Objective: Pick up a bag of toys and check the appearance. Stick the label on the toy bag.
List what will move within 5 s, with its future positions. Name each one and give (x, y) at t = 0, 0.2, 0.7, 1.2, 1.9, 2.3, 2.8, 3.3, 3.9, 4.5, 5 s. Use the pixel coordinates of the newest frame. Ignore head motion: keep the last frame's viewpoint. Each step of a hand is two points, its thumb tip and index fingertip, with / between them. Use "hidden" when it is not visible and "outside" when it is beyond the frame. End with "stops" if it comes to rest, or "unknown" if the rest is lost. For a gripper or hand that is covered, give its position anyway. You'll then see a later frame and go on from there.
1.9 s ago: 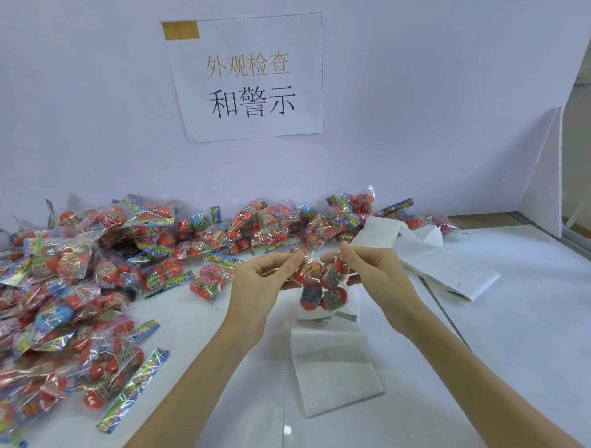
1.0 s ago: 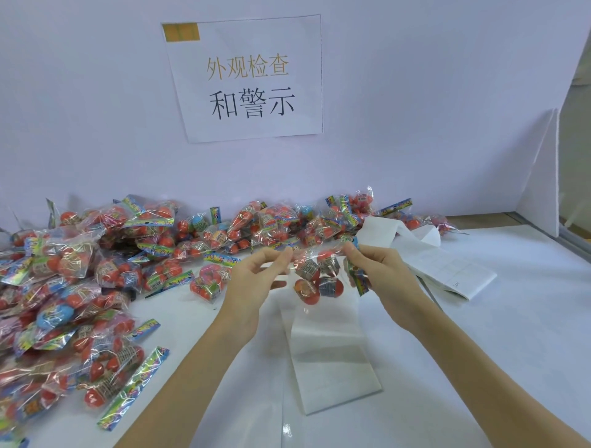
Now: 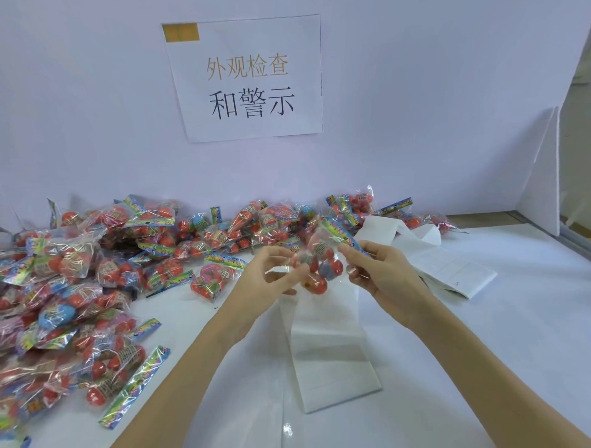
clear bag of red toy eggs with multicolored wrappers: (322, 260) (318, 282) (298, 265) (318, 268) (311, 281) (297, 266) (304, 246) (308, 245) (297, 253) (276, 247) (283, 252)
long white fan-folded label strip: (326, 327) (326, 327) (326, 327) (326, 327) (326, 327) (326, 327) (326, 327) (326, 327) (326, 327) (322, 314) (319, 280)
left hand: (306, 267)/(295, 253) (305, 261)/(310, 259) (288, 245)/(294, 256) (294, 254)/(293, 268) (291, 252)/(299, 256) (274, 245)/(284, 250) (296, 259)/(297, 251) (288, 249)/(271, 235) (295, 250)/(282, 246) (268, 258)/(284, 257) (306, 268)/(299, 275)
right hand: (340, 248)/(337, 258) (331, 255)/(323, 269) (310, 268)/(306, 260) (330, 253)/(315, 262) (331, 246)/(322, 275) (325, 253)/(312, 265) (332, 250)/(326, 246) (334, 256)/(332, 239) (324, 262)/(322, 250) (321, 317)/(316, 303) (327, 267)/(325, 259)

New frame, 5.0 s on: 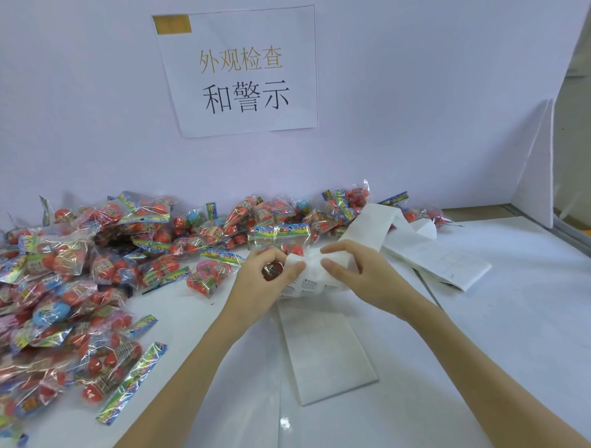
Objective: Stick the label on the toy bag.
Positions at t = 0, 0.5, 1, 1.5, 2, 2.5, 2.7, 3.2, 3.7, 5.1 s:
clear bag of red toy eggs with multicolored wrappers: (279, 247) (259, 236) (269, 230) (282, 246) (290, 246) (288, 249) (281, 243) (277, 240) (288, 245) (295, 242)
long white fan-folded label strip: (315, 274) (311, 260) (308, 265) (311, 271) (310, 277) (306, 280) (303, 281) (310, 309) stops
left hand: (302, 263)/(295, 270) (300, 258)/(282, 255) (307, 283)/(293, 246) (297, 273)/(289, 274) (301, 267)/(301, 272) (298, 267)/(300, 274) (288, 256)/(298, 266) (291, 256)/(291, 235) (304, 273)/(310, 241) (307, 261)/(265, 210)
right hand: (323, 261)/(321, 254) (325, 265)/(324, 257) (327, 266)/(324, 262) (326, 269)/(321, 265) (321, 269)/(316, 265) (319, 274)/(313, 271) (318, 262)/(316, 262) (326, 251)/(317, 234) (318, 262)/(319, 238) (323, 248)/(308, 253)

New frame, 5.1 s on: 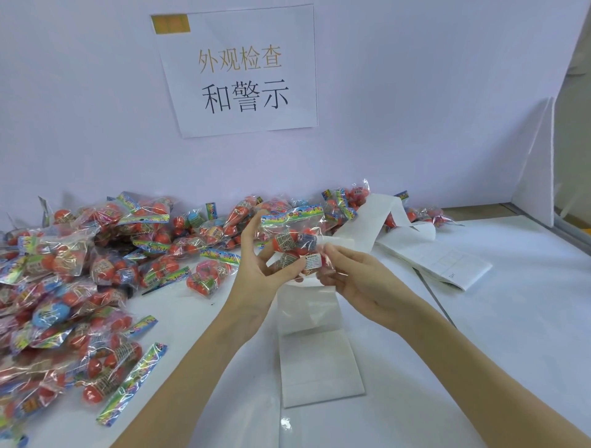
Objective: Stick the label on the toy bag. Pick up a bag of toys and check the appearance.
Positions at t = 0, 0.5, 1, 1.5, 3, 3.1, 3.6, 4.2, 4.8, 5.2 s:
clear bag of red toy eggs with multicolored wrappers: (295, 242) (347, 186) hidden hidden hidden hidden hidden hidden hidden hidden
clear bag of red and pink toy eggs: (209, 274) (209, 274) (209, 270) (300, 269) (310, 278) (311, 277) (319, 276) (308, 275) (310, 264) (305, 286)
left hand: (307, 262)/(265, 210) (256, 227)/(276, 235) (217, 268)/(220, 254) (287, 246)/(293, 245) (285, 249)/(291, 252) (282, 249)/(290, 252) (294, 257)/(296, 260) (284, 242)/(281, 253) (273, 246)/(277, 253) (290, 250)/(298, 254)
right hand: (324, 247)/(308, 253) (367, 209)/(357, 212) (354, 227)/(322, 225) (310, 263)/(308, 254) (322, 247)/(314, 259) (324, 251)/(322, 260) (328, 242)/(317, 249) (329, 245)/(315, 251) (331, 241)/(321, 243) (321, 245)/(311, 256)

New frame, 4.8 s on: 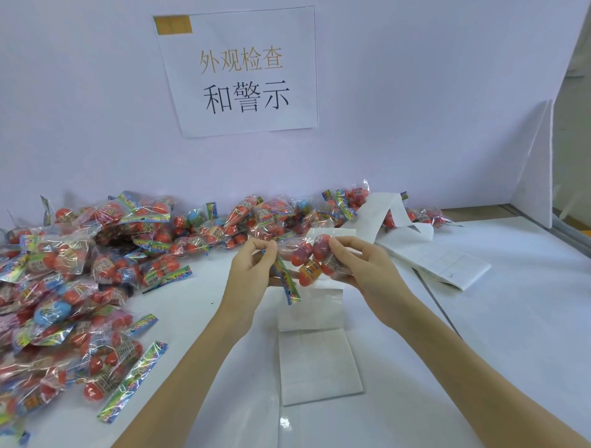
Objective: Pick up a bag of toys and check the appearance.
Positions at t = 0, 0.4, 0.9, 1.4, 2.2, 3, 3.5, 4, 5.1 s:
clear bag of red and pink toy eggs: (309, 263) (305, 285) (312, 282) (300, 277) (300, 268) (304, 256) (294, 262) (295, 253) (271, 225)
long white fan-folded label strip: (311, 310) (311, 310) (311, 310) (311, 310) (311, 310) (311, 310) (311, 310) (311, 310) (311, 281)
left hand: (273, 245)/(277, 253) (289, 250)/(298, 253) (288, 251)/(295, 249) (278, 246)/(283, 256) (276, 242)/(280, 240) (284, 243)/(289, 240) (267, 240)/(274, 244) (266, 235)/(272, 235) (264, 253)/(288, 246)
right hand: (331, 240)/(321, 243) (321, 244)/(311, 255) (331, 241)/(318, 246) (317, 254)/(310, 258) (320, 252)/(312, 255) (321, 249)/(317, 263) (321, 250)/(313, 267) (315, 277)/(308, 270) (325, 261)/(326, 260)

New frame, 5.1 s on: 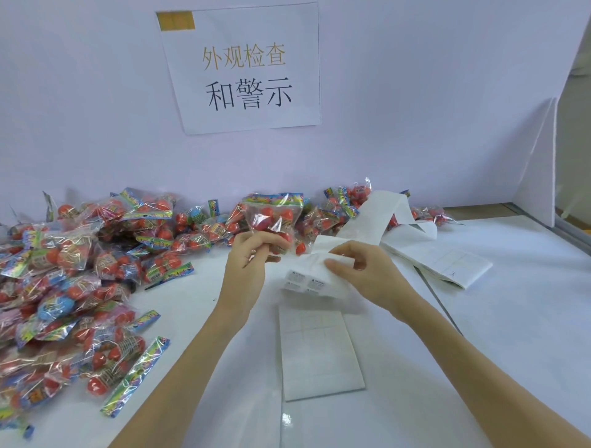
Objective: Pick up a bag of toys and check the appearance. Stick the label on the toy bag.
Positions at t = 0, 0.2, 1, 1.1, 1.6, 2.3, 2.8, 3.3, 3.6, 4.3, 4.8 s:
clear bag of red and pink toy eggs: (273, 222) (287, 225) (298, 235) (293, 235) (297, 237) (301, 242) (294, 244) (281, 230) (297, 234) stops
long white fan-folded label strip: (314, 277) (313, 270) (312, 271) (311, 271) (311, 274) (312, 277) (309, 275) (317, 306) stops
left hand: (267, 249)/(291, 243) (312, 277)/(312, 251) (292, 251)/(299, 265) (291, 250)/(298, 266) (297, 253)/(300, 267) (286, 264)/(300, 265) (283, 265)/(298, 270) (282, 251)/(282, 221) (308, 256)/(294, 215) (311, 256)/(294, 219) (309, 258)/(278, 215)
right hand: (327, 259)/(328, 257) (332, 252)/(336, 250) (326, 260)/(315, 248) (326, 262)/(312, 248) (319, 262)/(311, 248) (333, 261)/(308, 250) (306, 280)/(301, 277) (332, 246)/(326, 238) (319, 257)/(323, 230) (319, 257)/(325, 230) (317, 251)/(317, 251)

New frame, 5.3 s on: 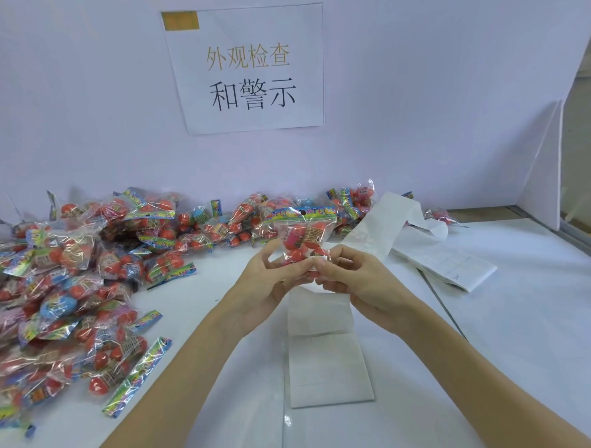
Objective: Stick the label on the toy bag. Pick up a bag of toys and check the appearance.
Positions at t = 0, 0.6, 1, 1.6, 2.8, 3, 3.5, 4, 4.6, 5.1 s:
clear bag of red and pink toy eggs: (304, 240) (523, 152) hidden hidden hidden hidden hidden hidden hidden hidden
clear bag of red toy eggs with green and blue wrappers: (168, 267) (168, 267) (168, 268) (212, 270) (322, 271) (323, 272) (312, 260) (318, 261) (324, 262) (326, 281)
left hand: (311, 267)/(305, 245) (264, 226)/(268, 231) (213, 266)/(191, 252) (242, 281)/(215, 268) (290, 244)/(298, 246) (291, 241)/(303, 249) (277, 244)/(286, 249) (294, 241)/(302, 247) (298, 250)/(300, 257) (311, 251)/(313, 269)
right hand: (317, 263)/(322, 267) (404, 199)/(388, 171) (345, 247)/(326, 226) (344, 247)/(325, 238) (338, 236)/(320, 250) (342, 236)/(321, 246) (327, 245)/(315, 249) (324, 260)/(326, 235) (346, 235)/(330, 237) (333, 236)/(326, 265)

